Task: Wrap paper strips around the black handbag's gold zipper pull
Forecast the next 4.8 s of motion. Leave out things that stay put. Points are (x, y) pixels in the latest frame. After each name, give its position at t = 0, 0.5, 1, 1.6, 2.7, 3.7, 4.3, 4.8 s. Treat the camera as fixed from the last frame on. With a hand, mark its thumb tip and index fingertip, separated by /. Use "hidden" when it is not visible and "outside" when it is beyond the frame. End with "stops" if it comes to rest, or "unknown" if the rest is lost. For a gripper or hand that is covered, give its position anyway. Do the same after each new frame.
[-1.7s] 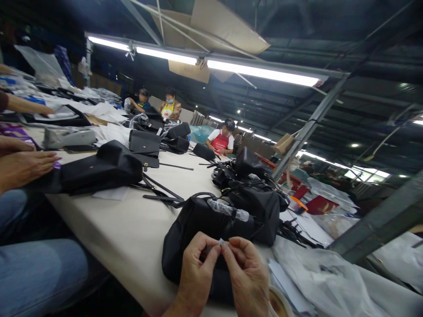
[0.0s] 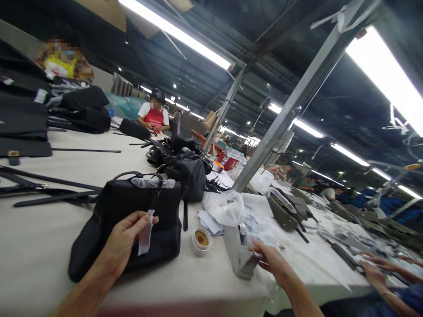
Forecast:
white paper strip: (145, 233) (145, 229) (138, 232) (141, 233) (135, 241) (132, 260) (131, 252) (141, 245)
left hand: (155, 215)/(153, 218) (153, 211)/(152, 215) (144, 219)/(148, 228) (145, 229)/(151, 226) (140, 226)/(136, 233) (147, 236)/(140, 232) (143, 230)/(133, 226) (111, 248)/(116, 231)
right hand: (252, 240)/(249, 248) (258, 266)/(260, 279) (155, 240)/(160, 257) (147, 221)/(152, 234) (139, 227)/(146, 220) (142, 227)/(148, 208) (159, 214)/(159, 200) (154, 212)/(158, 203)

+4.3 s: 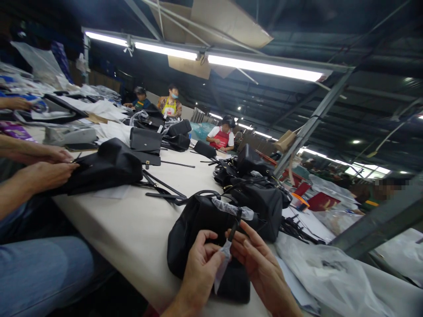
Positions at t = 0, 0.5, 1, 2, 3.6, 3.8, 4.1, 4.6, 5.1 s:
black handbag with gold zippers: (208, 247) (208, 247) (214, 245) (221, 237) (204, 220) stops
white paper strip: (222, 266) (229, 263) (233, 246) hidden hidden hidden hidden hidden hidden
left hand: (232, 250)/(219, 240) (206, 252)/(209, 238) (168, 250)/(172, 238) (182, 242)/(186, 231) (209, 203)/(210, 206) (207, 205)/(209, 207) stops
right hand: (246, 239)/(241, 223) (239, 235)/(239, 225) (221, 190)/(214, 182) (286, 152)/(250, 146) (306, 256)/(308, 253) (303, 256)/(305, 253) (299, 263)/(302, 260) (295, 259)/(299, 269) (299, 262)/(296, 264)

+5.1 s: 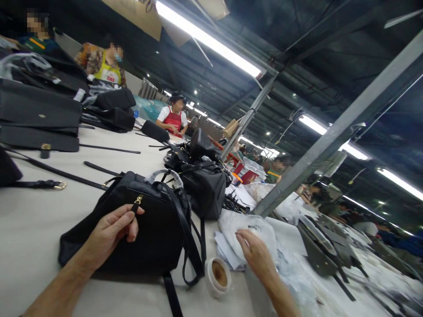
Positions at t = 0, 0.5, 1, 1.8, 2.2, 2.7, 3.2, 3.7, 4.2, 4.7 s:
white paper strip: hidden hidden hidden (219, 252) (142, 258) (133, 254) (115, 274) (100, 283) stops
left hand: (137, 212)/(141, 213) (134, 211)/(140, 213) (137, 210)/(141, 211) (140, 216)/(131, 224) (127, 234)/(118, 237) (132, 240)/(119, 249) (113, 259)/(100, 270) (107, 268)/(87, 285) (104, 264)/(86, 278) (101, 266)/(96, 253)
right hand: (234, 239)/(232, 240) (230, 240)/(233, 238) (237, 227)/(239, 228) (225, 241)/(222, 212) (147, 244)/(157, 218) (141, 237)/(142, 237) (123, 245)/(124, 255) (115, 254)/(116, 249) (113, 256)/(121, 243) (122, 256)/(122, 245)

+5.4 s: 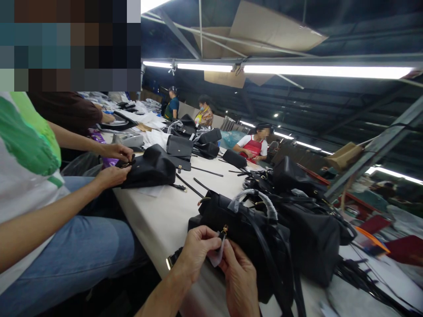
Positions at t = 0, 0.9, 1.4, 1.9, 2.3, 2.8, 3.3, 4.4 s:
white paper strip: (217, 253) (220, 247) (223, 237) (221, 242) (222, 236) (223, 236) (225, 233) (233, 243)
left hand: (226, 240)/(218, 242) (226, 226)/(219, 238) (230, 231)/(220, 235) (229, 232)/(219, 238) (228, 230)/(219, 235) (220, 228)/(222, 237) (227, 240)/(237, 231) (245, 242)/(236, 242)
right hand: (226, 241)/(221, 233) (226, 232)/(220, 240) (230, 229)/(230, 227) (230, 223)/(231, 224) (227, 225)/(232, 225) (227, 226)/(230, 225) (232, 223)/(233, 226) outside

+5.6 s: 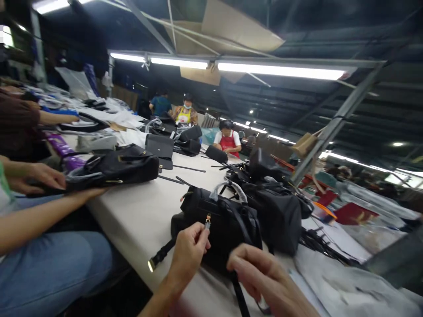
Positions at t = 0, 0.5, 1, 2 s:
left hand: (211, 229)/(210, 243) (205, 235)/(207, 247) (205, 234)/(209, 228) (208, 232)/(200, 229)
right hand: (225, 248)/(224, 265) (210, 229)/(214, 242) (211, 229)/(216, 244) (211, 227)/(204, 230)

